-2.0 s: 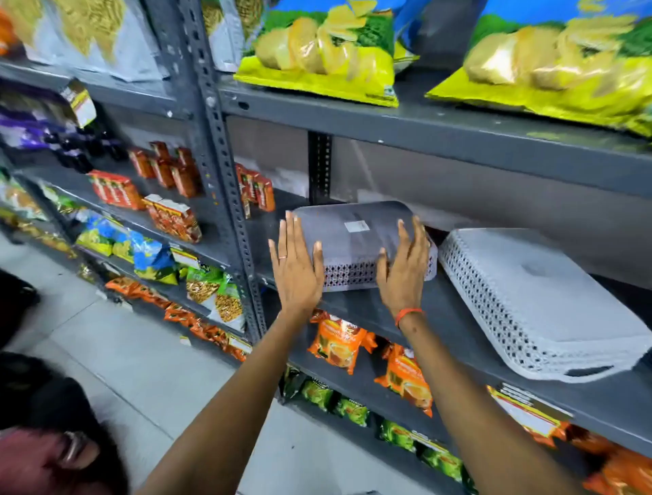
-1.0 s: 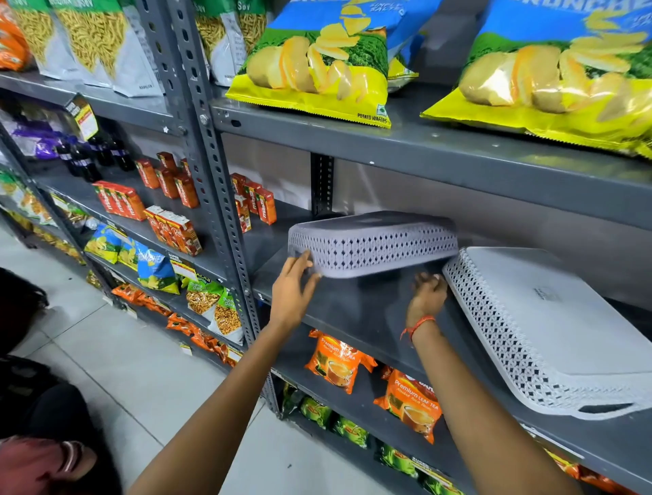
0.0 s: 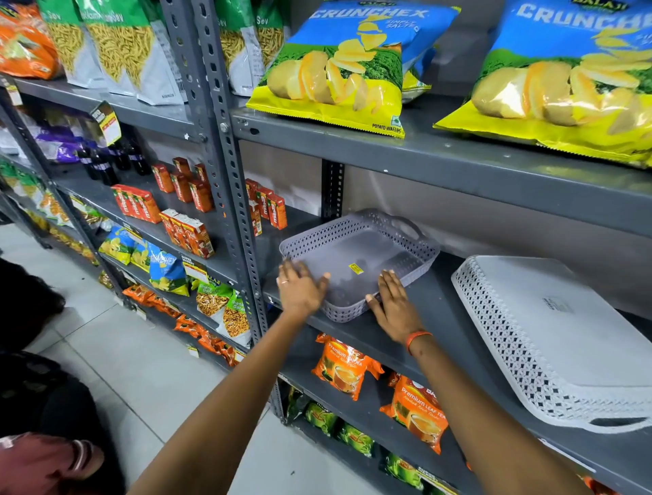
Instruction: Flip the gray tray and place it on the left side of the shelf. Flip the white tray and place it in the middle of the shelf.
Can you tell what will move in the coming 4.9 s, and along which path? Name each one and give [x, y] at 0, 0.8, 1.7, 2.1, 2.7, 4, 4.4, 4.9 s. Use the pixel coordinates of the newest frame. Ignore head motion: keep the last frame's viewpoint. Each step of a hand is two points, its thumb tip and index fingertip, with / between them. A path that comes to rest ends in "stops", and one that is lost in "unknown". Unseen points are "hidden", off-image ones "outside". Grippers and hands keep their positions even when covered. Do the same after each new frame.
gray perforated plastic tray: [359, 261] [355, 263] [353, 266] [353, 266] [341, 263] stops
white perforated plastic tray: [555, 335] [555, 335] [555, 335] [555, 335] [571, 344] [596, 307] [556, 316] [552, 316]
left hand: [328, 273]/[301, 261] [283, 280]/[293, 281] [283, 280]/[298, 273] [281, 283]/[298, 274] [478, 318]/[488, 298] [617, 330]/[643, 329] [502, 324]/[502, 319] [563, 376]/[552, 370]
right hand: [366, 295]/[381, 276] [402, 304]/[401, 296] [378, 317]/[373, 308] [377, 318]/[373, 308] [588, 329]/[600, 303] outside [612, 371]/[603, 355] [630, 375]/[613, 352]

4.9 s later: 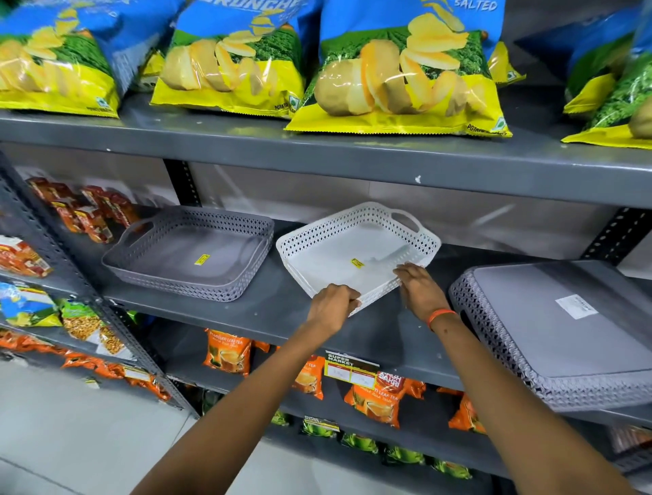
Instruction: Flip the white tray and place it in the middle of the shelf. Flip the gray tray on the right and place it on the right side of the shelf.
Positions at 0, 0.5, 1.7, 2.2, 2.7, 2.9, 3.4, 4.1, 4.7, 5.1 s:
white perforated plastic tray: [358, 255] [346, 268] [334, 272] [334, 274] stops
gray perforated plastic tray: [560, 327] [560, 327] [560, 327] [560, 327] [560, 327] [560, 327] [568, 328] [539, 261] [495, 279] [503, 284]
left hand: [353, 300]/[351, 298] [280, 298]/[285, 291] [265, 299]/[267, 294] [303, 300]/[297, 293] [430, 304]/[433, 293] [466, 333]/[469, 328] [485, 356]/[483, 343] [495, 283]/[487, 300] [457, 282]/[462, 296] [524, 318]/[487, 291]
right hand: [407, 287]/[397, 273] [369, 310]/[363, 302] [345, 314]/[336, 305] [358, 320]/[347, 304] [488, 305]/[477, 280] [571, 320]/[562, 292] outside [621, 322]/[630, 310] [571, 343]/[555, 321] [560, 344]/[550, 325]

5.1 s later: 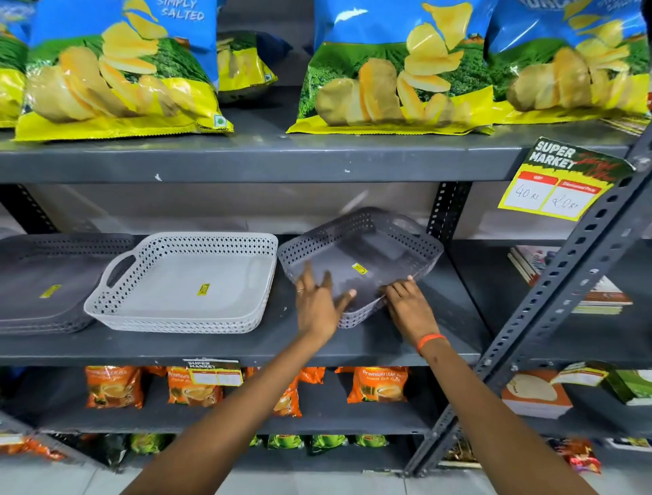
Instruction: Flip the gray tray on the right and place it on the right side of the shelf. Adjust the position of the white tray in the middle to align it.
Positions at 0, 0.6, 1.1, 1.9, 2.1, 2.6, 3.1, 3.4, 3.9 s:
white perforated plastic tray: [188, 282] [188, 282] [188, 282] [188, 282] [188, 282] [184, 283] [191, 277] [194, 267] [185, 281]
gray perforated plastic tray: [361, 263] [364, 281] stops
left hand: [351, 290]/[326, 272] [307, 324]/[308, 320] [301, 321]/[302, 321] [289, 312]/[291, 308] [251, 295]/[255, 292] [112, 272]/[102, 278] [112, 267]/[115, 273] [117, 261]/[122, 267] [105, 273]/[107, 283]
right hand: [395, 306]/[386, 291] [338, 324]/[343, 324] [335, 320]/[336, 316] [328, 320]/[320, 309] [297, 299]/[292, 292] [260, 277]/[276, 266] [273, 278]/[275, 270] [272, 270]/[275, 262] [270, 284]/[274, 276]

